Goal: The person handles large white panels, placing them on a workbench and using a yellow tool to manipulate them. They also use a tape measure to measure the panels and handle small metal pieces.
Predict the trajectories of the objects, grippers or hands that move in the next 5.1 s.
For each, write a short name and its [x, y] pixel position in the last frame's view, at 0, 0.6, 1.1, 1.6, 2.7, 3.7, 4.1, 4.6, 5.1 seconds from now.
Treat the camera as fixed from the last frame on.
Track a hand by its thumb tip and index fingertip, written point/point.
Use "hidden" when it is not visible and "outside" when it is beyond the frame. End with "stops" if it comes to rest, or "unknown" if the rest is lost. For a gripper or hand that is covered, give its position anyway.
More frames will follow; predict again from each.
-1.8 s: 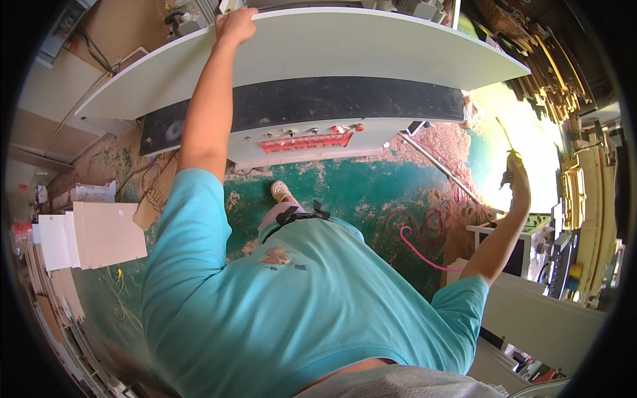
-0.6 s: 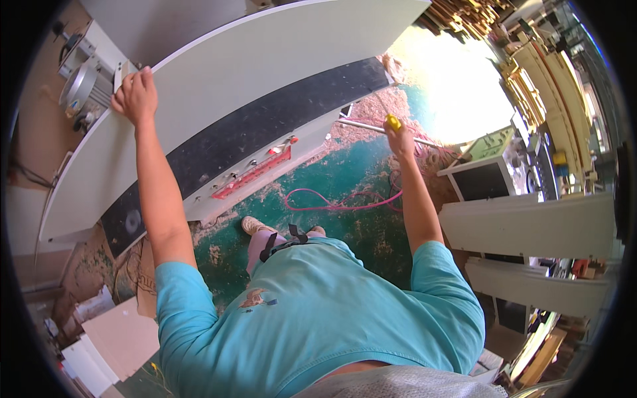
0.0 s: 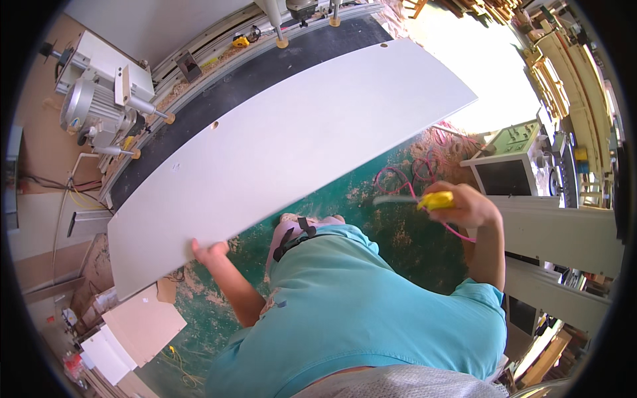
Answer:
white panel with drilled hinge holes: [284, 149] [302, 165] [311, 144] [273, 166] [291, 331] [533, 352] [548, 331] [557, 316] [557, 316]
yellow air blow gun with pink hose: [436, 201] [426, 29] [361, 38] stops
left hand: [193, 238]/[199, 229] [221, 248]/[226, 248] [218, 255]/[226, 255] [220, 249]/[228, 248] unknown
right hand: [432, 217]/[426, 194] [433, 26]/[422, 21] [353, 73]/[350, 52] [305, 80]/[303, 74] [258, 319]/[285, 299] [526, 373]/[521, 367] [543, 345]/[540, 343] [546, 331]/[543, 330] [545, 326]/[541, 326]

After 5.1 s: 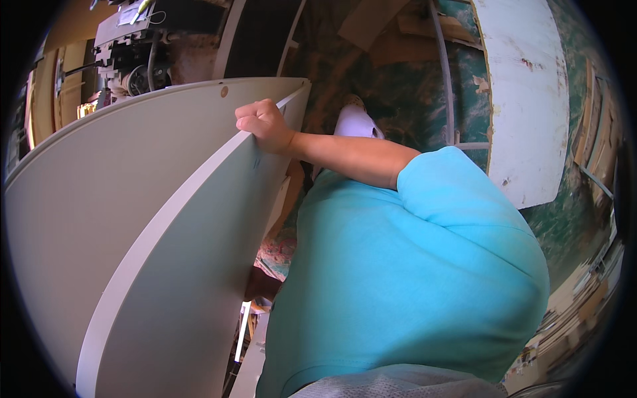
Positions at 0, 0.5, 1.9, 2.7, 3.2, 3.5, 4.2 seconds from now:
white panel with drilled hinge holes: [204, 249] [196, 249] [87, 186] [120, 172] [180, 128] stops
right hand: [242, 123]/[260, 127] [231, 107]/[245, 113] [151, 112]/[138, 93] [198, 118]/[185, 96] [283, 133]/[281, 118] [240, 147]/[252, 128] [209, 146]/[226, 129]

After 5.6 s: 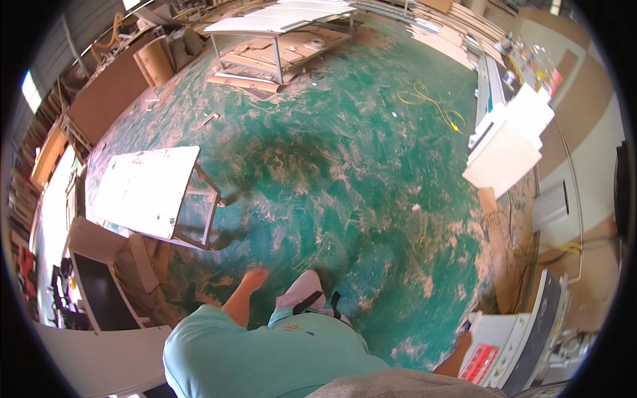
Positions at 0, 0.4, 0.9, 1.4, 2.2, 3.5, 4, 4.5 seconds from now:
left hand: [271, 275]/[269, 275] [270, 264]/[269, 262] [256, 161]/[254, 164] [234, 157]/[233, 159] [242, 62]/[241, 65] [242, 37]/[241, 39] [230, 39]/[232, 45] [234, 36]/[237, 41]
right hand: [459, 339]/[462, 336] [414, 217]/[414, 212] [395, 202]/[396, 200] [276, 73]/[276, 74] [304, 41]/[307, 39] [301, 29]/[303, 28] [294, 27]/[296, 30] [290, 25]/[294, 29]

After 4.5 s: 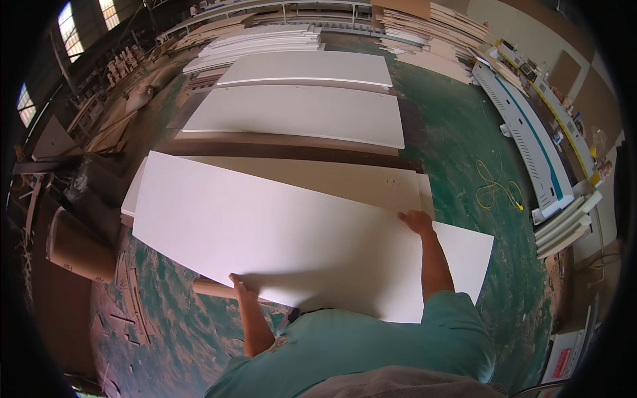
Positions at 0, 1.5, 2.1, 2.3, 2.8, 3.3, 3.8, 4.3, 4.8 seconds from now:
plain white panel: [309, 244] [521, 379] [533, 396] hidden hidden hidden hidden hidden hidden
left hand: [228, 273]/[239, 273] [529, 311]/[527, 318] [539, 349]/[538, 347] [551, 347]/[550, 345] [564, 348]/[562, 351] [568, 350]/[566, 352] [575, 346]/[573, 347] [579, 339]/[576, 340] [584, 330]/[581, 330]
right hand: [398, 214]/[411, 221] outside unknown

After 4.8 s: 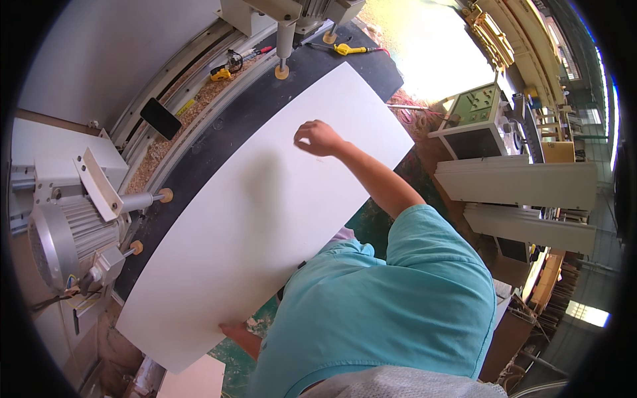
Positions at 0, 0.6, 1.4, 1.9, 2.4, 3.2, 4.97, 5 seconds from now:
plain white panel: [259, 214] [286, 194] [272, 186] [255, 199] [225, 239] [210, 249] [298, 179] [298, 179]
yellow air blow gun with pink hose: [344, 49] [357, 54] [397, 133] [385, 180] [279, 275] [184, 338] [349, 234] [359, 232]
small flat metal piece: hidden hidden hidden hidden hidden hidden [321, 169] [320, 151]
left hand: [218, 320]/[218, 311] [273, 278]/[273, 274] [319, 228]/[321, 224] [277, 273]/[278, 266] [225, 321]/[225, 314] [188, 361]/[191, 360] [359, 226]/[356, 227] [365, 224]/[362, 226]
right hand: [298, 143]/[299, 141] [366, 60]/[356, 53] [398, 142]/[398, 135] [385, 181]/[378, 171] [271, 269]/[266, 261] [189, 339]/[188, 333] [333, 166]/[334, 167] [333, 156]/[334, 157]

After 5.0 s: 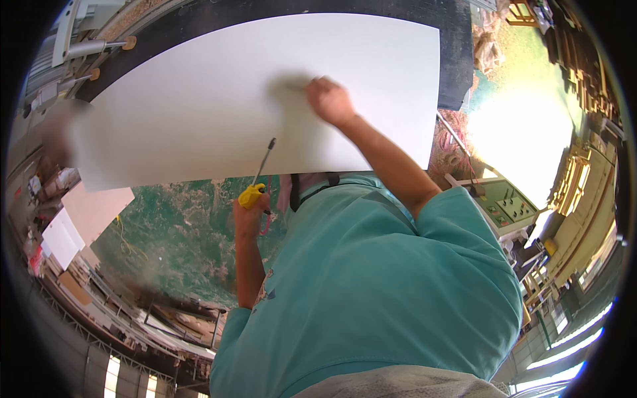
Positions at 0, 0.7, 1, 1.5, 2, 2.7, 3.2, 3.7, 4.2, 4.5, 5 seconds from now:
yellow air blow gun with pink hose: [251, 196] [309, 234] [312, 233] [284, 222] [272, 195] [182, 228] [132, 234] [116, 241] [113, 241] [112, 240] [117, 231]
small flat metal piece: [297, 88] [369, 144] [389, 162] [418, 190] [427, 58] [192, 33] [97, 92] [94, 125] [93, 151] [88, 134] [90, 125]
left hand: [263, 195]/[263, 193] [321, 228]/[315, 225] [326, 228]/[321, 226] [300, 223]/[301, 225] [285, 205]/[274, 199] [183, 228]/[188, 232] [129, 233]/[137, 234] [111, 239]/[117, 237] [108, 241]/[117, 239] [108, 240]/[117, 237] [113, 231]/[122, 230]
right hand: [304, 103]/[305, 105] [425, 31]/[423, 32] [427, 24]/[423, 22] [420, 191]/[418, 190] [424, 66]/[430, 59] [183, 37]/[190, 24] [97, 97]/[96, 90] [89, 80]/[90, 74] [92, 149]/[89, 147] [88, 137]/[88, 134] [91, 125]/[87, 123]

